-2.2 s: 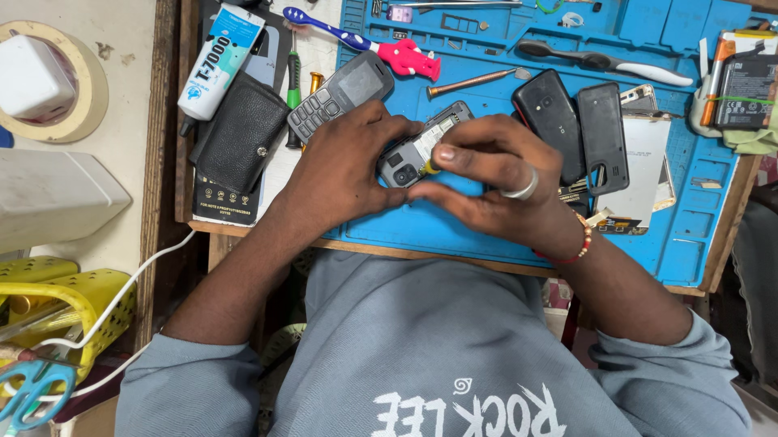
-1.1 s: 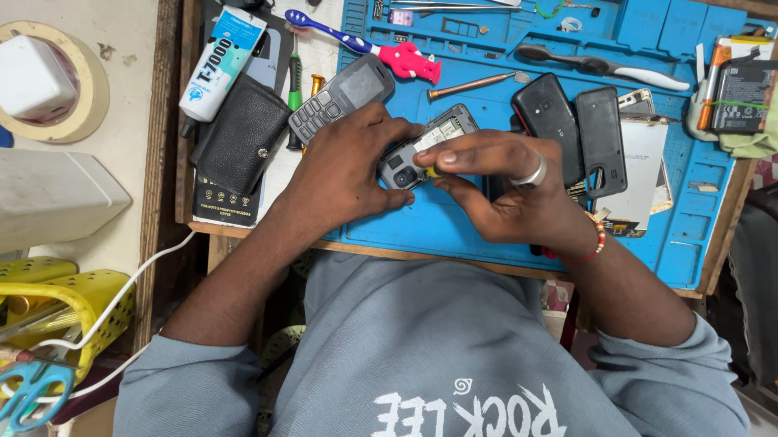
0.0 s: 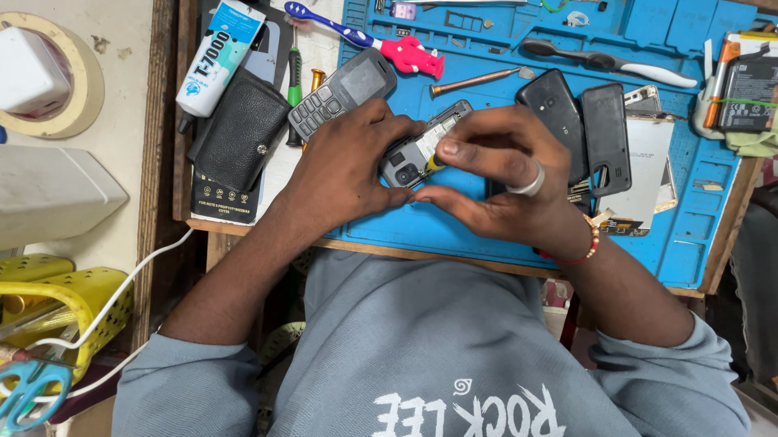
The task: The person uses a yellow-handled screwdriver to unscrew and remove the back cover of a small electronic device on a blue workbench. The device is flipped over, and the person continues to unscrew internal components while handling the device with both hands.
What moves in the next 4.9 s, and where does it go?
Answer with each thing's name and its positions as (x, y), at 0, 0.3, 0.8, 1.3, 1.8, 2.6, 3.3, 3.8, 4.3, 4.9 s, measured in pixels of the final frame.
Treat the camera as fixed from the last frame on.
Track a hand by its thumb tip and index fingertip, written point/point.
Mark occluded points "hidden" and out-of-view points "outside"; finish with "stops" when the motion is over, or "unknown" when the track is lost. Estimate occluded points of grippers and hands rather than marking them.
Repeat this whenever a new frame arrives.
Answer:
right hand: (426, 197)/(453, 153) (449, 171)/(461, 142) (452, 169)/(462, 139) (443, 194)/(474, 143) (432, 190)/(469, 140) (445, 185)/(469, 146) (423, 177)/(458, 141) (428, 171)/(458, 143) (430, 172)/(453, 139) (443, 182)/(456, 153)

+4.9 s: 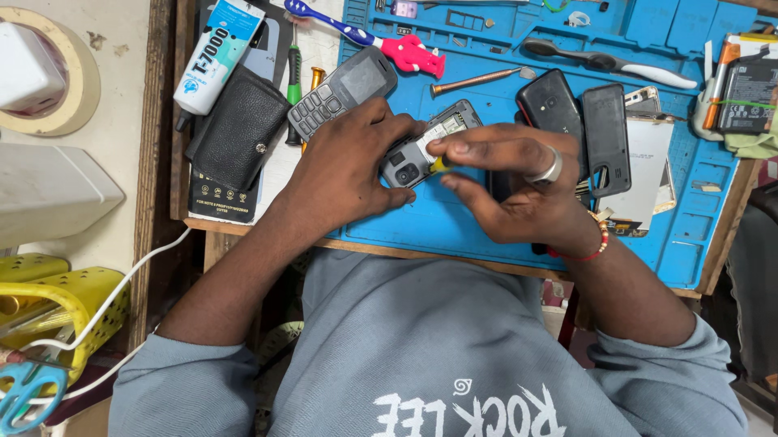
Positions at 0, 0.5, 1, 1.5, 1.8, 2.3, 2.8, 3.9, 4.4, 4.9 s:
right hand: (443, 182)/(457, 153) (444, 188)/(469, 151) (433, 190)/(480, 151) (436, 181)/(462, 149) (437, 166)/(465, 139) (436, 176)/(464, 142) (437, 174)/(466, 147) (437, 180)/(459, 153) (423, 193)/(458, 159) (433, 184)/(452, 167)

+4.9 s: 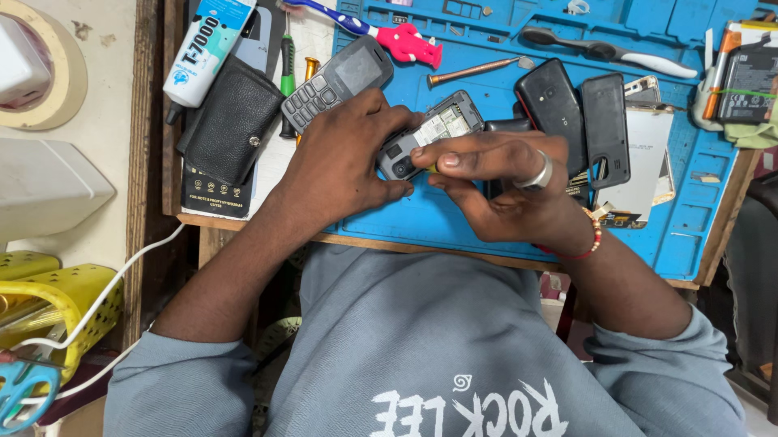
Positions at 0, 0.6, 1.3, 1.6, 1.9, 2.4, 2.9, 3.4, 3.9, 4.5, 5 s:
yellow-handled screwdriver: (434, 166) (448, 151) (448, 155) (451, 147) (441, 157) (438, 159) (447, 157) (437, 162) (455, 146) (441, 158) (445, 150)
right hand: (430, 177)/(449, 159) (446, 173)/(486, 143) (450, 167)/(471, 144) (436, 164)/(472, 136) (439, 180)/(468, 152) (442, 171)/(463, 153) (447, 164)/(470, 146) (453, 168)/(460, 159) (437, 163)/(479, 126) (451, 163)/(468, 155) (430, 165)/(463, 139)

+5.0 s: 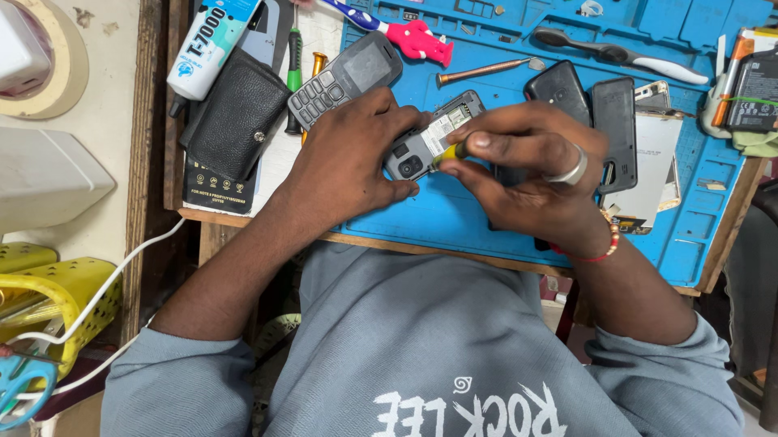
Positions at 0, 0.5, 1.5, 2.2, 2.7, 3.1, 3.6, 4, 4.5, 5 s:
yellow-handled screwdriver: (453, 151) (452, 156) (454, 156) (454, 148) (452, 158) (449, 160) (452, 158) (463, 152) (469, 149) (530, 103)
right hand: (436, 165)/(473, 140) (448, 164)/(478, 147) (460, 174)/(488, 147) (438, 172)/(480, 138) (434, 179)/(478, 149) (439, 194)/(477, 157) (448, 195)/(489, 155) (457, 172)/(497, 139) (463, 169)/(511, 131) (527, 109)/(605, 72)

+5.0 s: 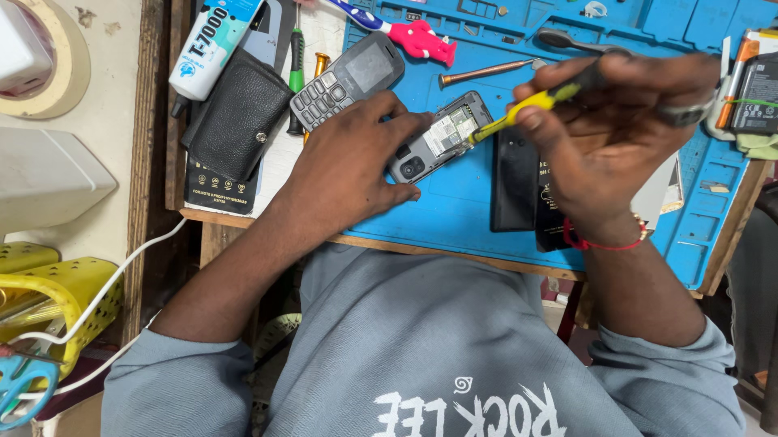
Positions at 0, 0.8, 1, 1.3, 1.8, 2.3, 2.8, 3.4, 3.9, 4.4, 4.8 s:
yellow-handled screwdriver: (532, 104) (562, 82) (589, 79) (648, 110) (661, 139) (649, 144) (655, 145) (653, 129) (641, 128) (541, 153) (539, 154)
grey phone with open back: (439, 138) (445, 137) (445, 137) (445, 137) (445, 137) (445, 137) (445, 137) (437, 154) (432, 158) stops
left hand: (415, 199)/(430, 118) (462, 163)/(478, 173) (439, 128)/(475, 143) (424, 113)/(466, 117) (491, 122)/(486, 110) (491, 100)/(485, 67) (482, 70)/(477, 66) (414, 188)/(434, 118) (407, 189)/(429, 125) stops
right hand: (530, 110)/(609, 74) (587, 71)/(650, 32) (615, 70)/(673, 43) (673, 107)/(723, 86) (685, 142)/(734, 120) (667, 141)/(728, 122) (675, 144)/(731, 122) (688, 131)/(714, 110) (632, 143)/(705, 107) (528, 165)/(602, 143) (524, 163)/(601, 140)

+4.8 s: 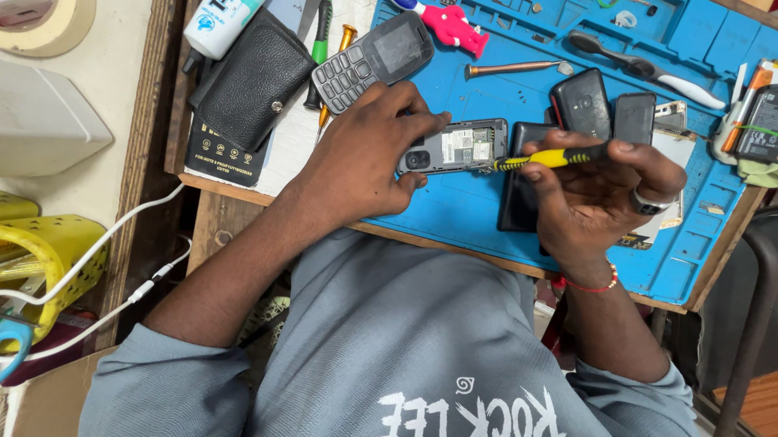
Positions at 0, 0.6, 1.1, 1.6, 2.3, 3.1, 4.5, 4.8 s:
yellow-handled screwdriver: (550, 158) (520, 176) (507, 167) (515, 142) (523, 142) (519, 143) stops
grey phone with open back: (452, 146) (453, 146) (458, 142) (465, 126) stops
left hand: (417, 182)/(444, 117) (417, 178)/(442, 117) (418, 172)/(440, 111) (432, 153)/(442, 98) (430, 155)/(438, 109) (427, 155)/(437, 109) stops
right hand: (532, 166)/(614, 150) (499, 185)/(564, 170) (492, 178)/(551, 167) (493, 165)/(560, 138) (503, 157)/(576, 133) (519, 152)/(568, 137) (491, 172)/(562, 136) (503, 149)/(567, 126)

